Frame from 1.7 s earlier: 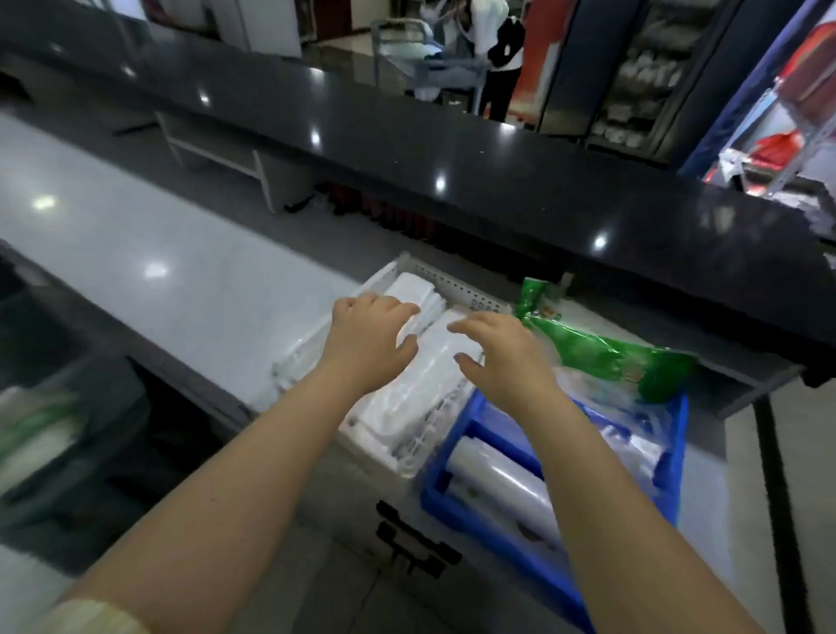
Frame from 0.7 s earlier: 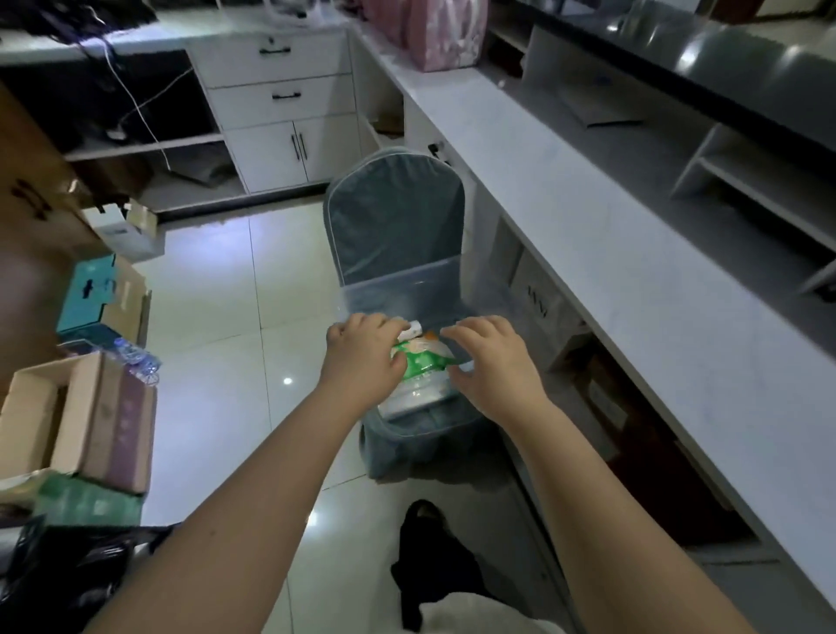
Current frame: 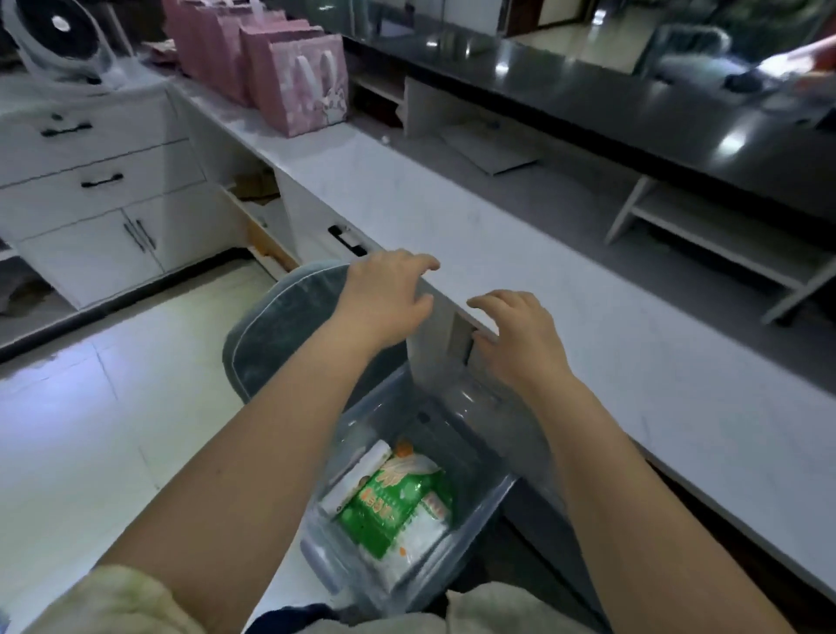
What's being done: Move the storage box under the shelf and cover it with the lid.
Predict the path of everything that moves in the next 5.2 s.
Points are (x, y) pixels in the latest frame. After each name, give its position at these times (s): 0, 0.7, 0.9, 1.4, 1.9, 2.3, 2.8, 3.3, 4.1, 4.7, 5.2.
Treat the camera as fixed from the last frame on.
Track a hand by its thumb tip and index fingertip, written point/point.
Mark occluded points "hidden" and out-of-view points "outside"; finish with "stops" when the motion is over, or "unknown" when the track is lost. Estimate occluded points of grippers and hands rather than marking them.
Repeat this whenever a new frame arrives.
clear plastic storage box: (405, 490) (405, 490) (408, 490) (427, 519) outside hidden hidden hidden hidden outside outside
left hand: (428, 289)/(433, 259) (347, 446)/(371, 429) (313, 461)/(340, 420) (317, 491)/(353, 455) outside outside unknown
right hand: (479, 332)/(473, 303) (404, 536)/(432, 505) (407, 573)/(462, 559) outside/(464, 627) outside unknown

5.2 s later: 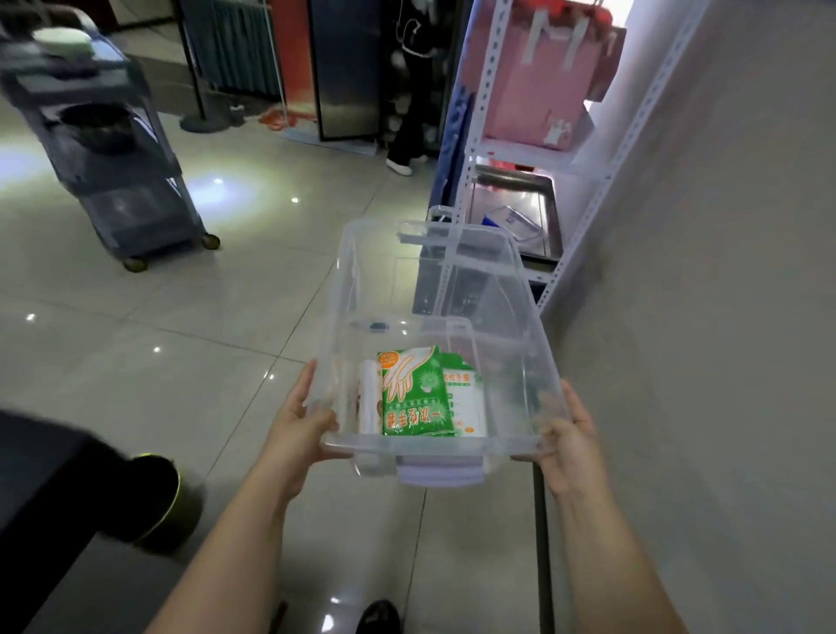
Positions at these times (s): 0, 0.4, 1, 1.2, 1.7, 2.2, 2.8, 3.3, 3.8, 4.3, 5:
clear plastic storage box: (438, 346) (395, 228) (343, 148) (348, 139) (392, 149) (408, 166) (434, 187) (444, 202) (445, 203) (430, 198) (442, 207)
left hand: (332, 411)/(313, 359) (328, 259)/(310, 233) (296, 159)/(287, 141) (301, 141)/(297, 124) (349, 129)/(354, 118) (376, 134)/(386, 135) (415, 155)/(427, 154) (426, 171)/(440, 170) (429, 171)/(443, 171) (411, 166)/(427, 168) (423, 176)/(438, 178)
right hand: (541, 435)/(538, 380) (469, 256)/(470, 229) (393, 168)/(400, 157) (384, 159)/(394, 150) (397, 163)/(413, 161) (399, 165)/(415, 172) (405, 180)/(420, 187) (423, 198)/(434, 203) (424, 197)/(435, 204) (405, 186)/(413, 191) (418, 198)/(429, 205)

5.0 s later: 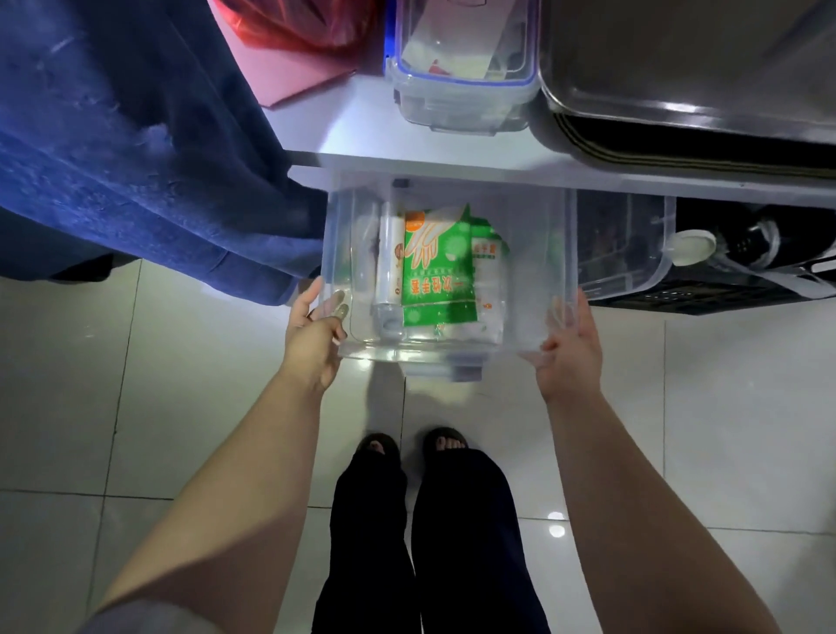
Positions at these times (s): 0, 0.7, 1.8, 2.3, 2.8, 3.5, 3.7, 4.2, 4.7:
clear plastic storage box: (451, 264) (385, 251) (393, 256) (393, 256) (393, 256) (393, 256) (393, 256) (393, 256) (387, 248)
clear plastic lid: (614, 242) (614, 242) (609, 255) (475, 224) (496, 263) (389, 253) (382, 250) (385, 255) (382, 241)
left hand: (340, 340)/(327, 283) (262, 274)/(279, 263) (709, 261)/(636, 216) unknown
right hand: (543, 336)/(573, 297) (465, 332)/(496, 286) (570, 307)/(550, 315) (517, 302)/(517, 297) (552, 356)/(576, 341) (484, 322)/(522, 288) (466, 294)/(477, 261) (457, 335)/(503, 303) (395, 351)/(397, 297)

